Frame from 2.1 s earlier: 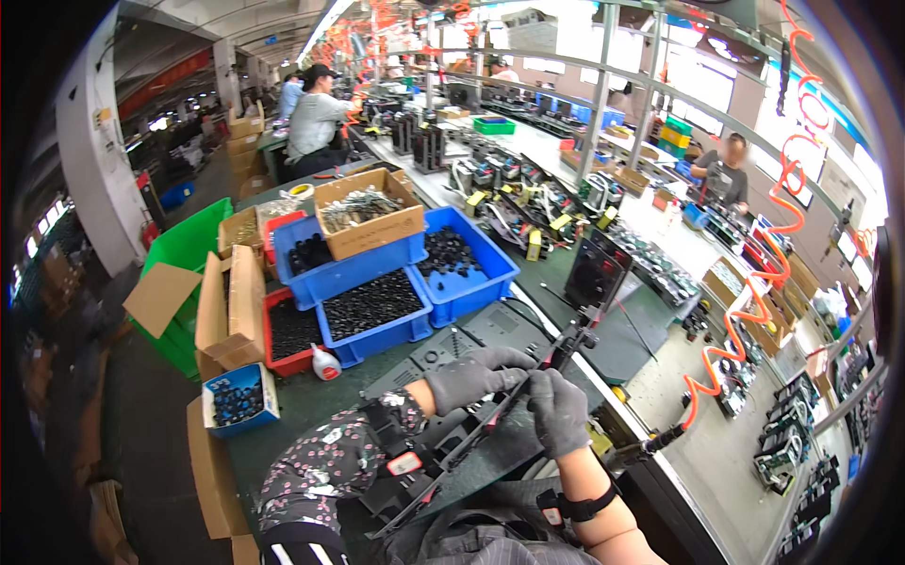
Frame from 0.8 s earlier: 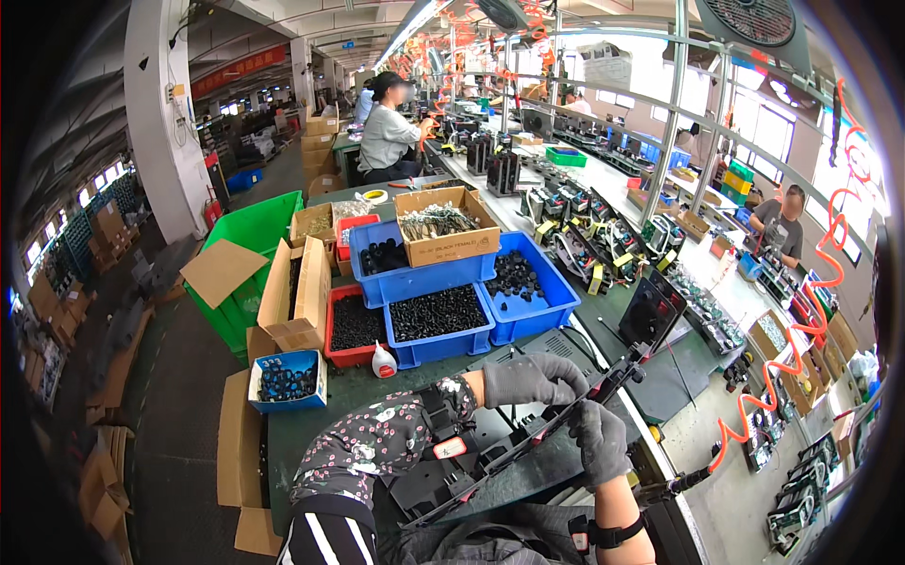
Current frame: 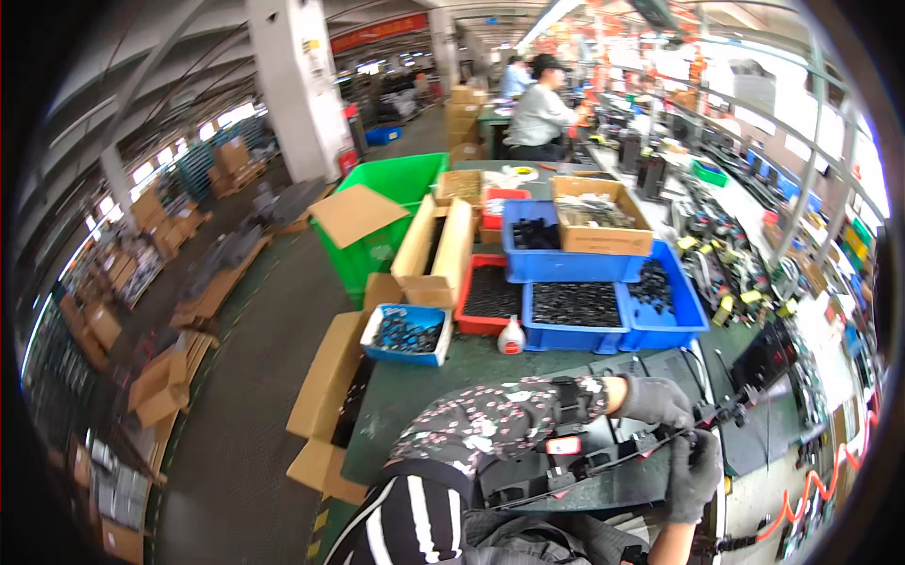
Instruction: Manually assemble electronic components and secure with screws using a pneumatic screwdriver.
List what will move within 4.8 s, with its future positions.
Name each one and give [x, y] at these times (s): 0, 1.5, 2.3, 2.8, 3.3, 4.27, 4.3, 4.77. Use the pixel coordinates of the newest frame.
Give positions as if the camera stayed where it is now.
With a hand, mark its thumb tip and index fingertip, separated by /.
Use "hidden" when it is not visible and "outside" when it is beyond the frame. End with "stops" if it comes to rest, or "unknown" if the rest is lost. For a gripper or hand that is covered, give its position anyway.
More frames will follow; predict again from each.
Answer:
black plastic cable gland: hidden [687, 436] [677, 430] [664, 426] [679, 449] [695, 436] stops
black plastic cable gland: hidden hidden [620, 426] [620, 426] [620, 426] [645, 401] [650, 401] [718, 449]
left hand: [681, 429]/[685, 426] [686, 424]/[689, 429] [688, 421]/[683, 421] [674, 417]/[669, 425] [655, 370]/[657, 360] [644, 398]/[637, 397] [654, 394]/[645, 396] [629, 390]/[633, 383]
right hand: [685, 439]/[693, 439] [678, 438]/[692, 441] [673, 424]/[675, 433] [664, 421]/[661, 433] [683, 445]/[695, 443] [685, 434]/[716, 412] [681, 434]/[713, 408] [703, 461]/[731, 424]

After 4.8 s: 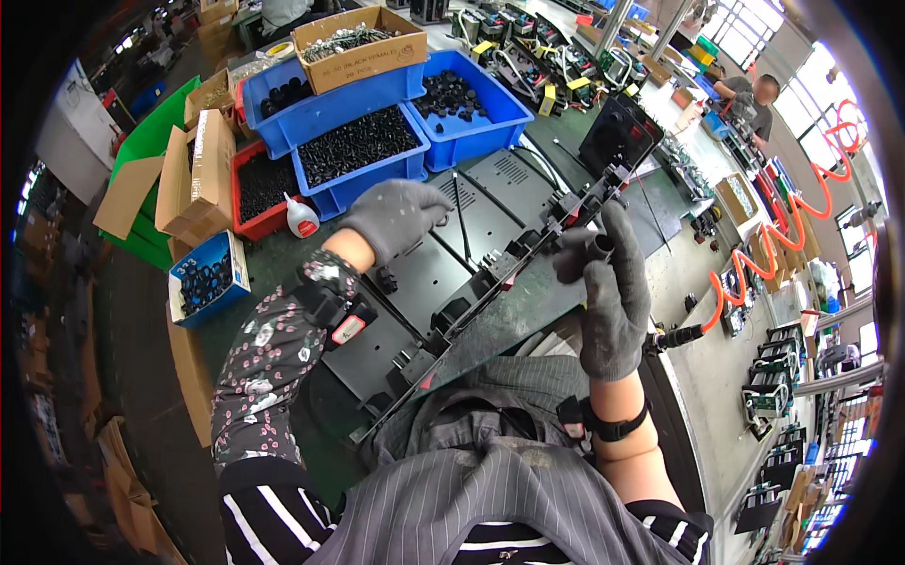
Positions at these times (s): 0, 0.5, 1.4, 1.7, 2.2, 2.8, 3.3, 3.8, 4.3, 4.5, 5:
black plastic cable gland: [600, 249] [514, 322] [491, 321] [485, 315] [486, 309] [490, 318] [490, 320] [492, 317] [492, 316] [487, 316] [479, 321]
black plastic lock nut: hidden hidden hidden [443, 207] hidden hidden [470, 304] [466, 303] hidden hidden hidden
left hand: [451, 215]/[455, 205] [441, 217]/[435, 215] [445, 211]/[441, 206] [443, 216]/[446, 207] [446, 309]/[456, 294] [469, 298]/[468, 298] [464, 307]/[485, 288] [459, 307]/[483, 286] [432, 265]/[471, 286] [443, 281]/[467, 284] [459, 299]/[470, 296]
right hand: [585, 271]/[603, 213] [493, 324]/[507, 308] [475, 329]/[489, 301] [476, 325]/[496, 297] [475, 317]/[496, 305] [464, 321]/[495, 296] [479, 314]/[500, 314] [473, 324]/[500, 309] [471, 327]/[497, 328] [466, 326]/[492, 328] [460, 331]/[499, 315]

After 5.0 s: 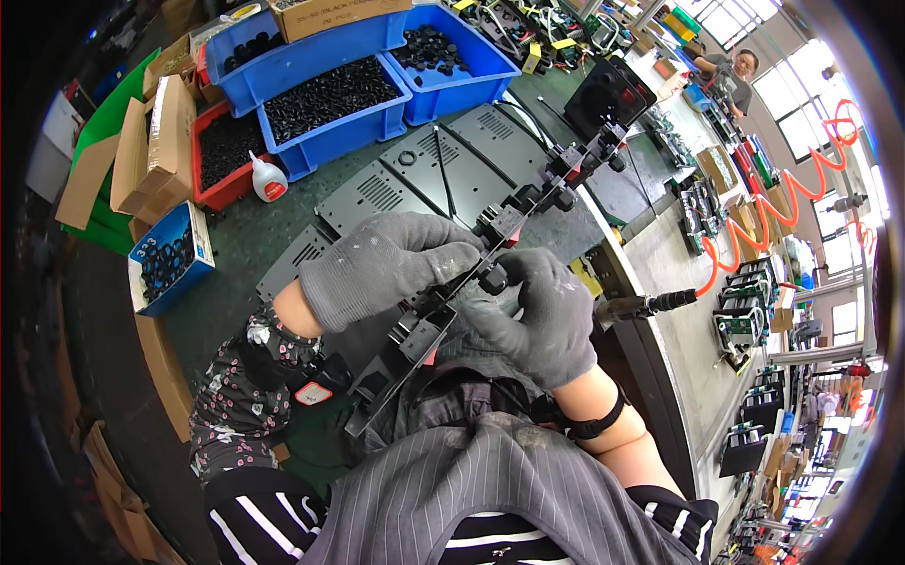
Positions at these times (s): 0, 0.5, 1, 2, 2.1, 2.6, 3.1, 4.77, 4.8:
black plastic cable gland: [493, 280] [491, 267] [481, 263] [481, 266] [479, 269] [487, 280] stops
black plastic cable gland: [400, 236] [400, 236] [400, 236] [400, 236] [400, 236] [400, 236] [400, 236] [451, 192] [463, 192]
left hand: [473, 257]/[475, 254] [465, 254]/[466, 254] [462, 243]/[474, 241] [470, 248]/[454, 247] [451, 246]/[436, 252] [375, 170]/[375, 156] [402, 163]/[396, 148] [395, 177]/[423, 179] [402, 178]/[434, 178]
right hand: [475, 292]/[510, 273] [478, 277]/[494, 274] [454, 276]/[487, 269] [451, 262]/[464, 267] [450, 272]/[469, 277] [463, 298]/[497, 271] [494, 309]/[501, 287] [460, 236]/[479, 173] [450, 231]/[471, 164]

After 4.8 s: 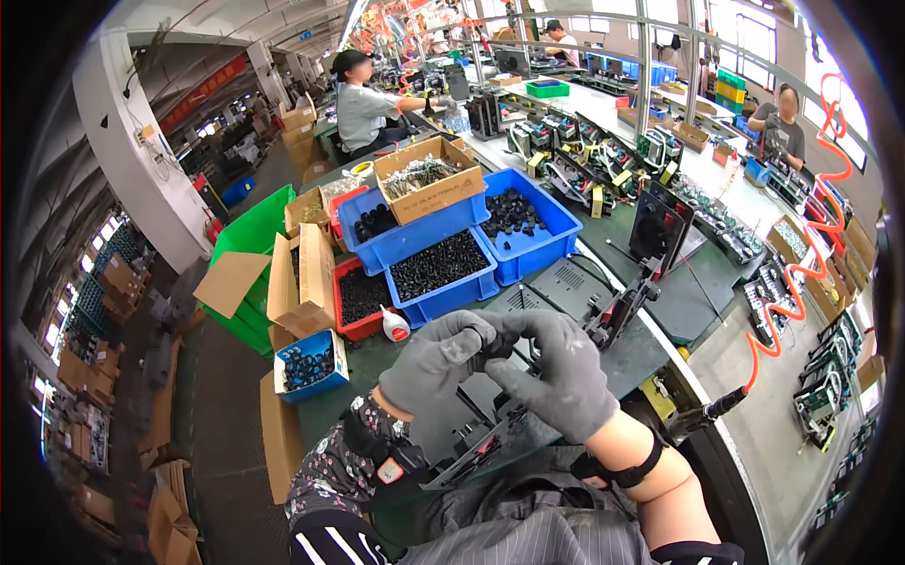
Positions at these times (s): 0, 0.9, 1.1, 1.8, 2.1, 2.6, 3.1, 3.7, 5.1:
bent gray metal panel with red switch: [452, 438] [440, 426] [426, 431] [414, 414] [409, 414] [407, 410] [408, 414] [405, 414] [429, 400]
black plastic cable gland: [496, 345] [515, 491] [484, 487] [460, 439] [453, 434] [456, 433] [461, 432] [450, 436] hidden
black plastic lock nut: hidden hidden hidden [397, 454] [394, 428] [423, 429] [415, 422] hidden hidden
left hand: [470, 336]/[492, 334] [418, 448]/[417, 441] [408, 463]/[405, 457] [421, 457]/[416, 447] [395, 434]/[393, 425] [423, 436]/[426, 419] [414, 427]/[422, 416] [435, 440]/[440, 429] [375, 440]/[389, 418]
right hand: [502, 367]/[514, 324] [527, 501]/[510, 485] [494, 498]/[476, 479] [460, 457]/[466, 426] [448, 447]/[456, 421] [445, 446]/[456, 419] [456, 449]/[463, 415] [445, 449]/[455, 424] [422, 453]/[433, 432]

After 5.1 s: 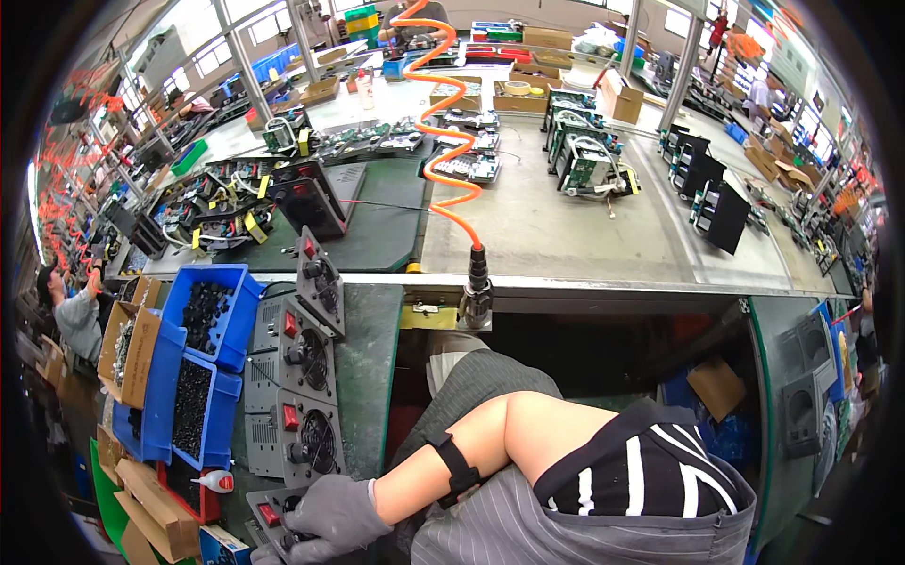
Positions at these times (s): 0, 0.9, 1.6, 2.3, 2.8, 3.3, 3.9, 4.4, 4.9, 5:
bent gray metal panel with red switch: [273, 520] [273, 528] [276, 524] [268, 517] [265, 514] [267, 530] [265, 538] [263, 535] stops
left hand: outside/[281, 553] outside/[291, 546] outside/[284, 547] [267, 560]/[269, 536] [270, 557]/[270, 535] outside/[282, 550] [317, 549]/[302, 523] [294, 544]/[294, 520] [283, 547]/[296, 523] [282, 546]/[298, 524]
right hand: [321, 553]/[311, 532] [310, 559]/[330, 535] [304, 557]/[314, 523] [307, 560]/[308, 534] [319, 555]/[313, 539] outside/[316, 549] [315, 552]/[312, 523] [308, 553]/[314, 519] [306, 558]/[318, 531] [308, 556]/[319, 531]

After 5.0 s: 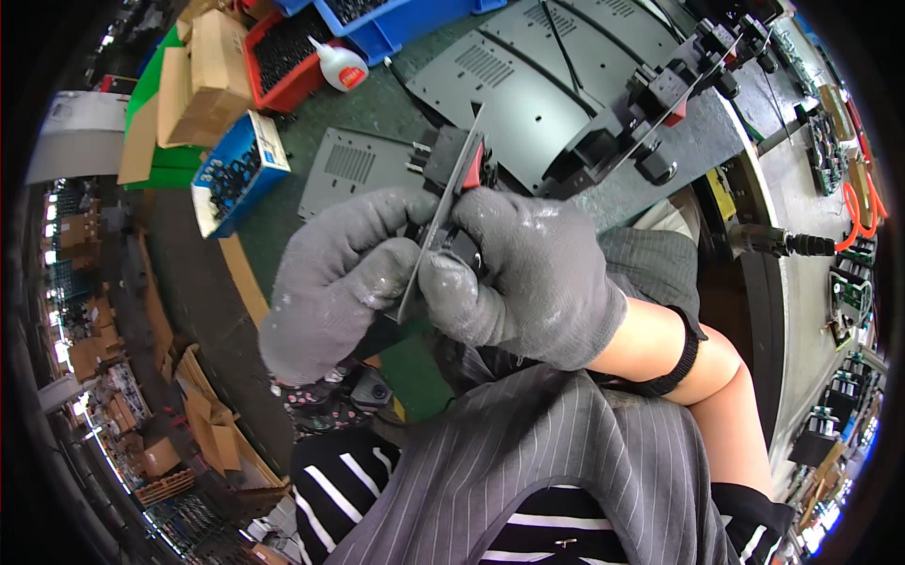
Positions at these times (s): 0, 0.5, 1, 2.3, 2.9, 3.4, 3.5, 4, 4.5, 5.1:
white glue bottle with red label: [341, 65] [341, 65] [340, 74] [347, 300] [335, 236] [328, 187] [375, 126] [540, 95] [572, 105] [627, 7]
bent gray metal panel with red switch: [400, 175] [393, 209] stops
left hand: [418, 238]/[445, 208] [324, 125]/[321, 106] [354, 73]/[338, 83] [346, 314]/[311, 263] [324, 287]/[321, 258] [319, 213]/[300, 164] [345, 155]/[336, 97] [500, 96]/[527, 46] [478, 81]/[530, 50] outside
right hand: [422, 275]/[474, 249] [475, 308]/[492, 228] [680, 152]/[676, 145] [674, 147]/[679, 119] [681, 152]/[684, 129] [671, 148]/[681, 139] [669, 151]/[676, 140] [671, 153]/[672, 146] [675, 149]/[671, 142] [669, 153]/[664, 144]

